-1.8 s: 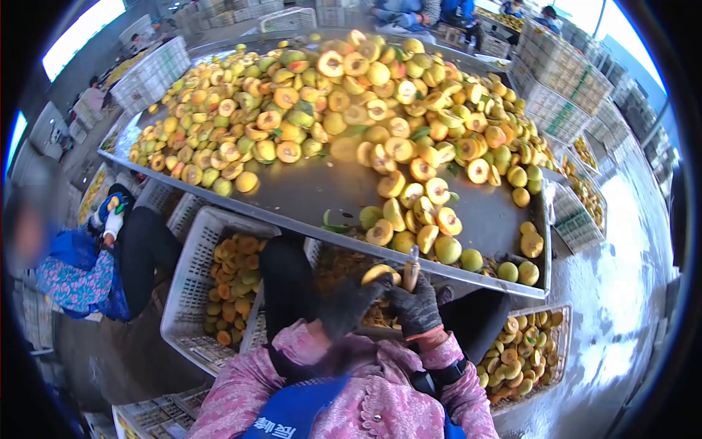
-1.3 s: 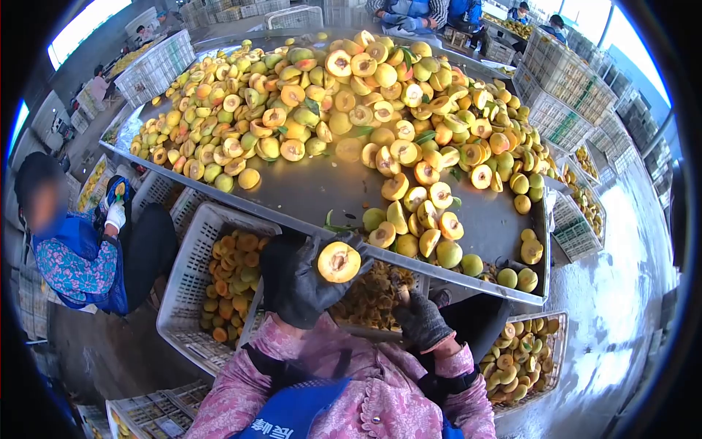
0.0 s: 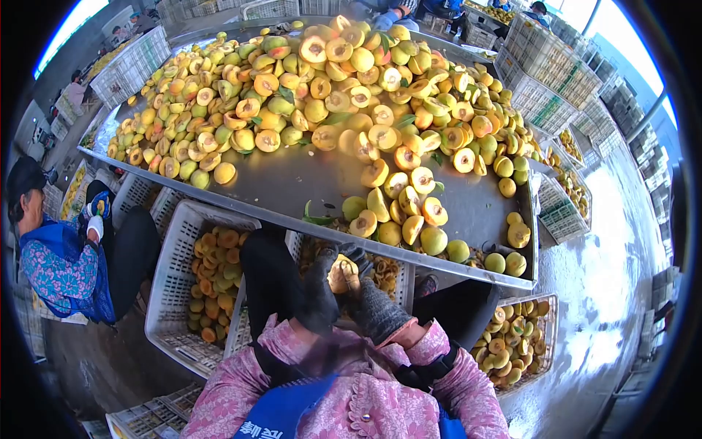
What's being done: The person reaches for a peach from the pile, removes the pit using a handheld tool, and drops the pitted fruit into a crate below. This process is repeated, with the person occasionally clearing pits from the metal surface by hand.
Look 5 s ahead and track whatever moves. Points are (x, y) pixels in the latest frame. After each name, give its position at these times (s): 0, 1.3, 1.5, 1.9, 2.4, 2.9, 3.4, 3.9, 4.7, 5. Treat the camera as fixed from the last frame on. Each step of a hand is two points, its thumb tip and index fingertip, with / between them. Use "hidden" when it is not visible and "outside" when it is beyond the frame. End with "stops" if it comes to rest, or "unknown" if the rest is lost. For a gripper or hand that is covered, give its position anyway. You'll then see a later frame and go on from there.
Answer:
wooden-handled pitting tool: (351, 275) (341, 294) (340, 295) (340, 297) (337, 293) (337, 295) (333, 289) hidden hidden hidden
left hand: (339, 262)/(349, 263) (340, 278)/(342, 269) (336, 271)/(343, 266) (338, 266)/(343, 267) (329, 264)/(342, 265) (340, 280)/(344, 266) (323, 256)/(339, 257) (336, 282)/(332, 263) (352, 215)/(364, 196) (361, 208)/(369, 189)
right hand: (346, 303)/(342, 278) (329, 315)/(329, 302) (329, 316)/(330, 296) (331, 314)/(331, 297) (335, 315)/(337, 315) (341, 315)/(336, 313) (325, 309)/(326, 299) (357, 292)/(358, 286) (375, 320)/(369, 307) (373, 313)/(375, 310)

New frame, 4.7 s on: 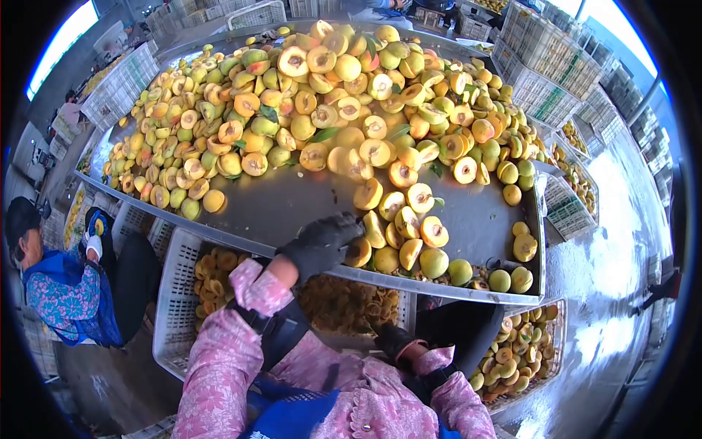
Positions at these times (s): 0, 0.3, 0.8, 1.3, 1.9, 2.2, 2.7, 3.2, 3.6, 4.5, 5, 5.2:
wooden-handled pitting tool: hidden hidden (386, 305) (371, 287) (352, 317) (346, 311) (341, 310) (338, 312) (337, 316) (327, 310) (327, 317) (344, 324)
small green-skinned peach half: (350, 228) (351, 226) (338, 271) (347, 302) (320, 299) (321, 303) (324, 304) (328, 304) (330, 306) (321, 300) (328, 301) (320, 300)
left hand: (343, 245)/(355, 224) (352, 238)/(361, 216) (318, 277)/(347, 245) (341, 321)/(346, 280) (321, 295)/(334, 280) (329, 305)/(336, 282) (317, 298)/(337, 284) (323, 296)/(339, 288) (336, 312)/(339, 295) (314, 287)/(331, 287) (320, 284)/(335, 282) (336, 301)/(336, 287)
right hand: (376, 343)/(369, 330) (374, 336)/(376, 332) (374, 329)/(372, 311) (347, 309)/(353, 295) (349, 338)/(348, 329) (343, 338)/(346, 328) (338, 332)/(336, 314) (335, 335)/(327, 307) (335, 338)/(327, 309) (324, 332)/(318, 316) (326, 338)/(319, 334) (345, 345)/(334, 337)

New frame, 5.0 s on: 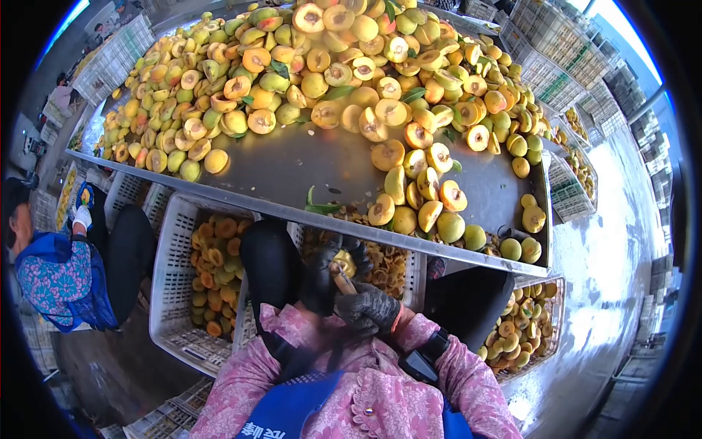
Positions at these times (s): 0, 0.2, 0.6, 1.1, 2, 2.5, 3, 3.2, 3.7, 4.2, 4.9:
wooden-handled pitting tool: (343, 282) (364, 288) hidden hidden (410, 253) (384, 283) (377, 280) (370, 279) (363, 289) (359, 289) (378, 287)
yellow peach half: (381, 210) (381, 210) (381, 210) (381, 227) (380, 270) (368, 275) (362, 274) (357, 274) (355, 275) (357, 273) (302, 265)
left hand: (336, 245)/(352, 243) (355, 263)/(354, 249) (230, 232)/(227, 223) (381, 218)/(398, 209) (378, 277)/(393, 264) (387, 273)/(387, 252) (366, 267)/(358, 240) (362, 267)/(350, 240) (358, 264)/(361, 249) (344, 245)/(366, 252) (296, 238)/(305, 233)
right hand: (343, 305)/(335, 301) (366, 311)/(353, 303) (377, 317)/(364, 305) (389, 314)/(385, 300) (389, 271)/(393, 250) (384, 313)/(383, 292) (370, 312)/(368, 274) (360, 307)/(358, 279) (363, 313)/(357, 298) (361, 315)/(348, 307) (380, 309)/(376, 302)

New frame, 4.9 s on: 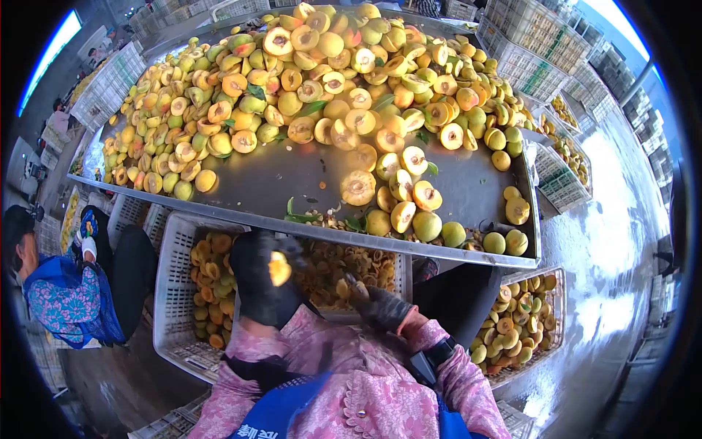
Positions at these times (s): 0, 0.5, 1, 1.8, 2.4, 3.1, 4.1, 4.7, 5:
wooden-handled pitting tool: (356, 288) (366, 296) (371, 293) (372, 279) (364, 276) (349, 283) (338, 276) (335, 281) (339, 282)
large pale yellow peach half: (358, 188) (361, 191) (343, 203) (349, 268) (351, 269) (341, 271) (332, 266) (334, 269) (337, 270)
left hand: (270, 243)/(279, 239) (356, 192)/(366, 171) (353, 204)/(348, 184) (357, 267)/(355, 241) (346, 260)/(357, 245) (344, 268)/(345, 254) (338, 267)/(335, 250) (336, 267)/(335, 250) (335, 261)/(336, 253)
right hand: (359, 309)/(356, 302) (365, 317)/(369, 311) (370, 312)/(372, 308) (379, 318)/(366, 301) (355, 300)/(356, 265) (348, 307)/(345, 304) (341, 295)/(347, 293) (340, 304)/(337, 302) (345, 305)/(337, 297)

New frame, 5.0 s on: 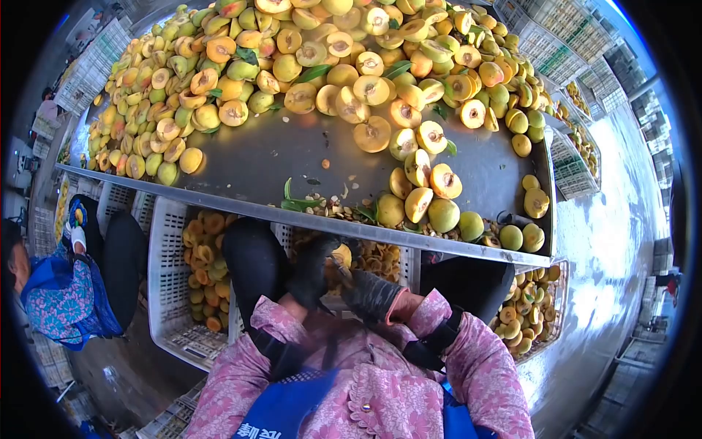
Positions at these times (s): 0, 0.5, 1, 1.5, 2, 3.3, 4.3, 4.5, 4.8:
wooden-handled pitting tool: (343, 274) (337, 271) (333, 270) hidden hidden (465, 231) (447, 235) (433, 247) (407, 269)
large pale yellow peach half: (340, 258) (335, 251) (334, 250) (246, 265) hidden hidden hidden hidden hidden
orange peach half: (372, 134) (372, 134) (372, 134) (372, 134) (372, 134) (413, 177) (411, 244) (399, 250) (374, 246)
left hand: (340, 254)/(341, 244) (339, 254)/(331, 233) (325, 243)/(329, 236) (234, 246)/(244, 233) (340, 150)/(325, 140) (427, 180)/(416, 152) (390, 245)/(406, 217) (399, 249)/(416, 215) (390, 248)/(380, 211)
right hand: (350, 300)/(341, 291) (340, 300)/(337, 295) (332, 300)/(325, 294) (370, 308)/(369, 298) (378, 306)/(372, 291) (445, 254)/(446, 239) (410, 265)/(417, 235) (413, 262)/(402, 240) (405, 304)/(404, 268)

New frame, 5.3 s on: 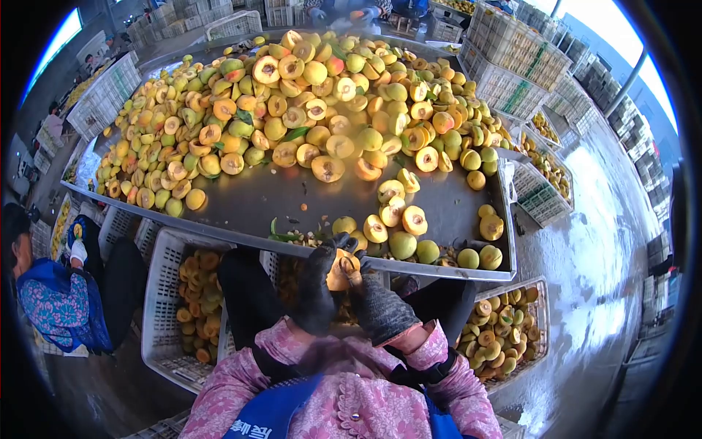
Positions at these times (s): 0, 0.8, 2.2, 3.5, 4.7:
wooden-handled pitting tool: (351, 272) (346, 293) hidden hidden (363, 265)
orange peach half: (341, 270) (338, 285) hidden hidden hidden
large golden peach half: (328, 168) (328, 168) (328, 168) (328, 168) (344, 243)
left hand: (341, 261)/(344, 242) (340, 281)/(346, 265) (205, 257)/(199, 244) (221, 217)/(219, 210) (332, 226)/(348, 221)
right hand: (354, 299)/(349, 275) (346, 319)/(341, 303) (349, 321)/(348, 312) (353, 324)/(349, 312) (365, 297)/(360, 280)

